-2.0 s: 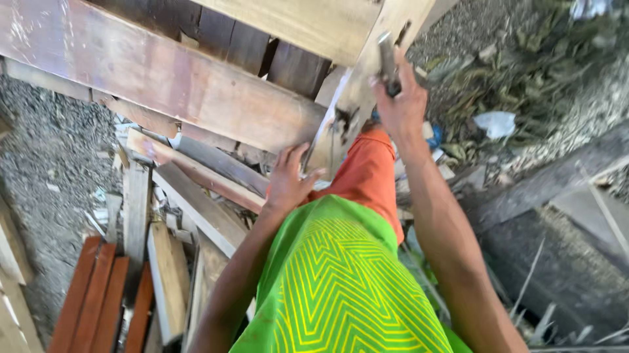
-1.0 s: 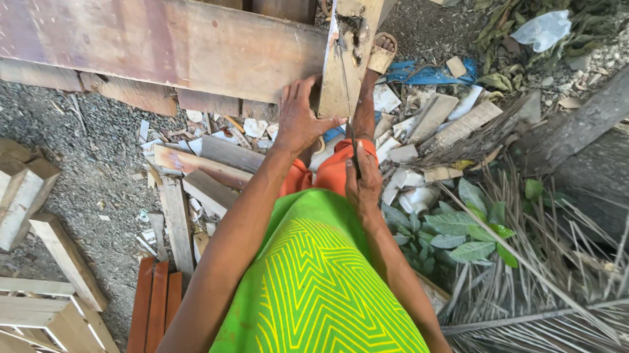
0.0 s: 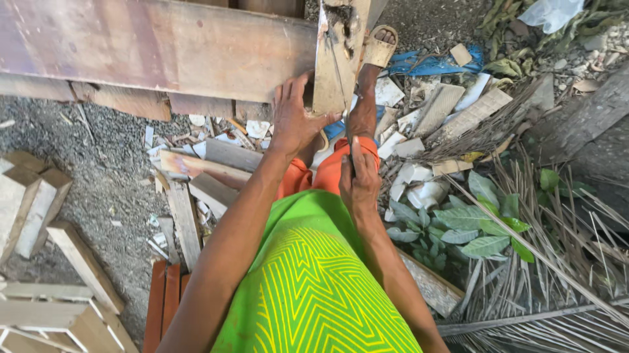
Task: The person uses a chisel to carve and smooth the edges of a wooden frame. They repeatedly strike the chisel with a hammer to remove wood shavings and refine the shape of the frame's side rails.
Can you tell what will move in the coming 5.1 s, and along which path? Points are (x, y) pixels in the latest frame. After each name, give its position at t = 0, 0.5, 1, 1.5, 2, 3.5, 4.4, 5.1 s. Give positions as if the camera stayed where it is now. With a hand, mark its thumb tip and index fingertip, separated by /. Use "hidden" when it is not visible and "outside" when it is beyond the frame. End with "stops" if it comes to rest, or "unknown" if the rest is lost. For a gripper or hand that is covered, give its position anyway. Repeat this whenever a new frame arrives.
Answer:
chisel with dark green handle: (351, 152) (345, 108) (343, 111) (333, 94) (341, 108) (344, 113) (370, 137) (357, 136)
left hand: (337, 116)/(310, 69) (335, 114)/(305, 69) (335, 115)/(308, 73) (324, 110)/(305, 72) (330, 113)/(304, 76) (318, 98)/(306, 71) (327, 194)/(337, 185) (324, 150)/(322, 112)
right hand: (346, 153)/(355, 134) (343, 138)/(354, 116) (343, 130)/(350, 109) (340, 109)/(344, 84) (341, 126)/(348, 104) (347, 123)/(351, 100) (367, 160)/(377, 137) (355, 157)/(361, 142)

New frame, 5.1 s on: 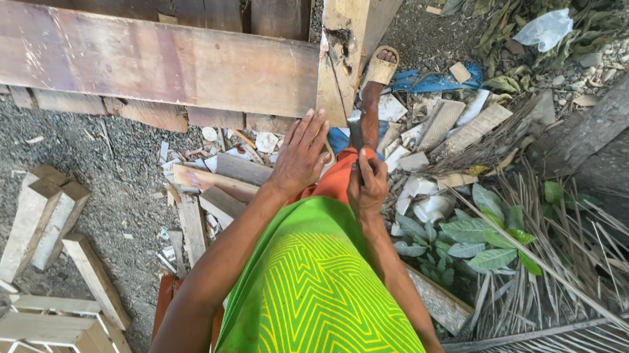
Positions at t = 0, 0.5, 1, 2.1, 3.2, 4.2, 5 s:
chisel with dark green handle: (358, 145) (353, 127) (352, 117) (350, 111) (405, 162) (380, 108) (386, 113)
left hand: (327, 157)/(325, 122) (323, 154)/(327, 118) (323, 153)/(327, 114) (325, 159)/(327, 122) (366, 177)/(375, 157) (358, 70)/(336, 27) (362, 63)/(347, 39)
right hand: (356, 165)/(361, 150) (353, 149)/(358, 134) (351, 137)/(355, 120) (354, 134)/(355, 120) (397, 179)/(405, 165) (381, 124)/(382, 108) (385, 130)/(390, 111)

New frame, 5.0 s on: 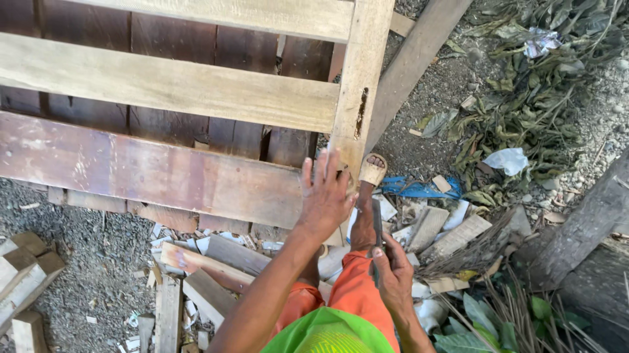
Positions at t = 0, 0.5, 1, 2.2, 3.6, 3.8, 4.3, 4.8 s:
chisel with dark green handle: (377, 233) (395, 217) (373, 254) (369, 234) (427, 287) (412, 310) (383, 283) (352, 207)
left hand: (356, 196)/(344, 177) (361, 187)/(360, 183) (352, 203)/(354, 191) (331, 223)/(327, 198) (354, 269)/(352, 255) (340, 298)/(341, 294) (248, 306)/(246, 296) (264, 310)/(261, 308)
right hand: (378, 250)/(380, 231) (390, 229)/(390, 224) (384, 248)/(374, 247) (373, 242)/(373, 231) (422, 273)/(419, 280) (413, 287)/(411, 292) (366, 285)/(373, 289) (357, 229)/(361, 207)

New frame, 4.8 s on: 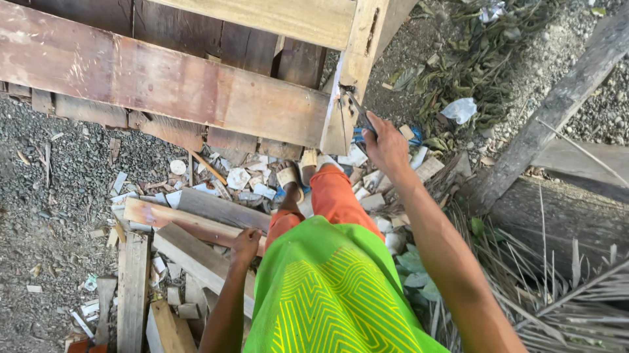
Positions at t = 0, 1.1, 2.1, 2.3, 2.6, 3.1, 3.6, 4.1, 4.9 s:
chisel with dark green handle: (363, 116) (400, 105) (374, 111) (368, 134) (337, 115) (336, 115) (136, 74) outside outside
left hand: (261, 229)/(257, 229) (265, 220)/(261, 220) (211, 211)/(208, 214) (203, 223)/(203, 227) (195, 241)/(196, 241) (188, 272)/(195, 273) (7, 184)/(9, 193) outside outside
right hand: (365, 134)/(370, 116) (392, 116)/(387, 107) (376, 135)/(377, 131) (356, 151)/(362, 151) (322, 124)/(334, 128) (322, 116)/(332, 122) (125, 83)/(131, 82) outside outside

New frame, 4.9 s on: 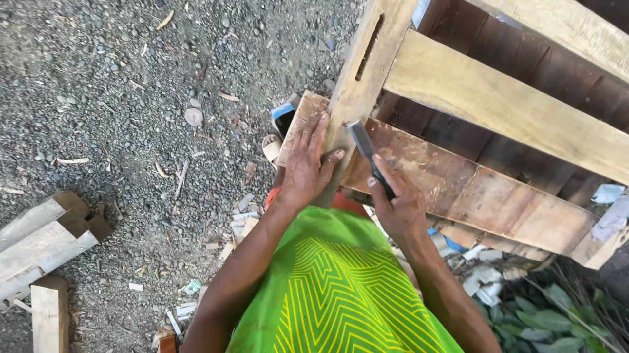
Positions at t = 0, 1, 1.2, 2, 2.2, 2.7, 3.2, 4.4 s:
chisel with dark green handle: (371, 159) (388, 146) (415, 147) (379, 156) (378, 154) (370, 152) (390, 172) (395, 175)
left hand: (340, 153)/(323, 115) (345, 166)/(333, 123) (352, 164)/(345, 121) (346, 163)/(324, 128) (346, 163)/(332, 131) (352, 168)/(328, 134) (308, 116)/(279, 81) (346, 167)/(313, 140)
right hand: (372, 182)/(377, 157) (399, 168)/(397, 139) (414, 171)/(416, 146) (383, 177)/(383, 157) (383, 174)/(383, 154) (378, 169)/(376, 146) (395, 187)/(389, 169) (393, 194)/(398, 173)

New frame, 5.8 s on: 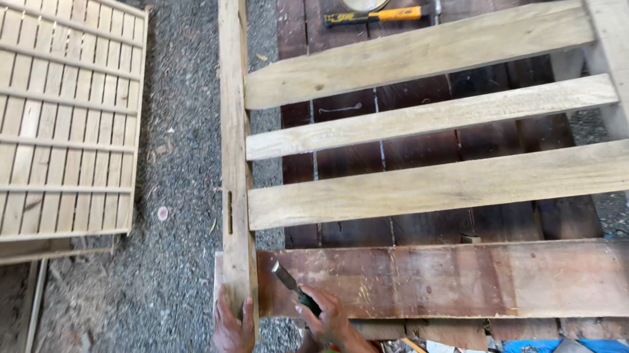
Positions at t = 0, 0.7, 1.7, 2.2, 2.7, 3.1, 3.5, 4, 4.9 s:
chisel with dark green handle: (296, 288) (296, 284) (343, 274) (347, 271) (363, 287) (299, 235) (231, 132) (202, 74) (227, 69)
right hand: (300, 306)/(303, 285) (299, 303)/(301, 283) (334, 278)/(335, 274) (332, 271)/(343, 270) (354, 284)/(359, 284) (296, 235)/(306, 232) (218, 136)/(235, 136) (188, 79)/(206, 76) (215, 73)/(230, 69)

